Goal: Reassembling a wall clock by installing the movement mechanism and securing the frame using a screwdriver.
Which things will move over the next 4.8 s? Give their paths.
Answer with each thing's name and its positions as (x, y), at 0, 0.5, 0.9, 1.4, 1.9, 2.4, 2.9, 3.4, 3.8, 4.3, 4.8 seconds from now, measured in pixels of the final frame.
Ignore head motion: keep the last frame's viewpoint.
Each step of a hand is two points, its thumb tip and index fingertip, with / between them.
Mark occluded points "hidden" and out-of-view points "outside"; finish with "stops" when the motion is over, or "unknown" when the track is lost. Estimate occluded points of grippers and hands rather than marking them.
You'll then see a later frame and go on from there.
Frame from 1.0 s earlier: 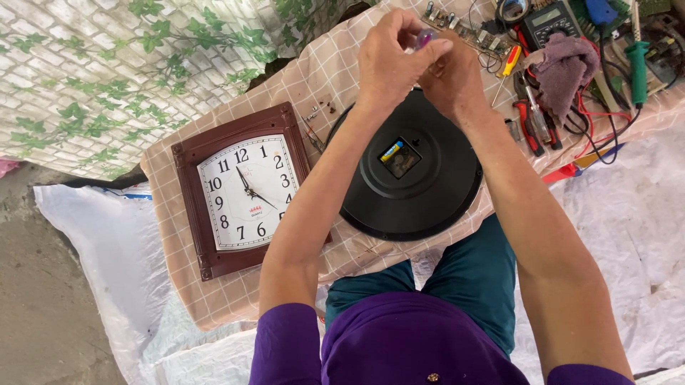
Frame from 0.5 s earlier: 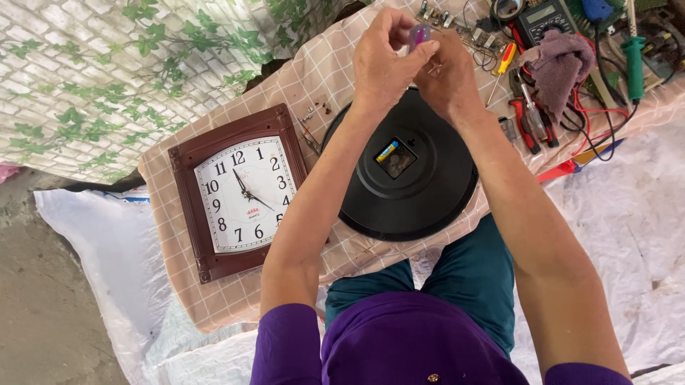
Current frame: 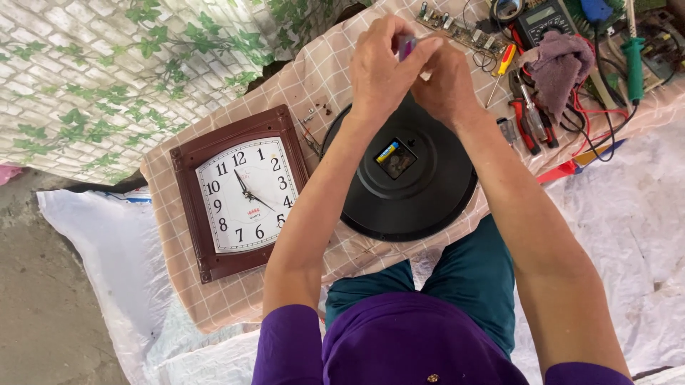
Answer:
purple-handled screwdriver: (406, 50) (418, 51) (419, 53) (426, 57) (437, 61) (502, 143) (527, 228) (542, 233) (542, 236) (544, 240) (545, 241)
left hand: (435, 39)/(410, 47) (432, 56)/(422, 15) (438, 55)/(429, 16) (442, 61)/(442, 35) (448, 67)/(441, 39) (397, 83)/(393, 89) (399, 89)/(408, 90) (406, 88)/(398, 89) (394, 91)/(402, 91) (406, 89)/(397, 88) (405, 86)/(394, 87)
right hand: (412, 68)/(406, 56) (412, 69)/(409, 50) (421, 68)/(407, 49) (410, 73)/(418, 48) (423, 74)/(421, 52) (485, 134)/(500, 127) (510, 219)/(528, 212) (526, 227)/(545, 219) (525, 232)/(544, 223) (529, 236)/(542, 227) (531, 236)/(546, 230)

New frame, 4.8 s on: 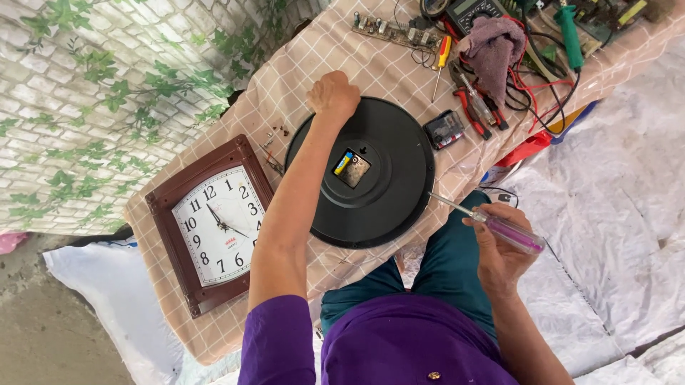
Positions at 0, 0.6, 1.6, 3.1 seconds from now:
left hand: (351, 93)/(342, 95) (348, 94)/(345, 95) (356, 89)/(340, 97) (261, 132)/(267, 135)

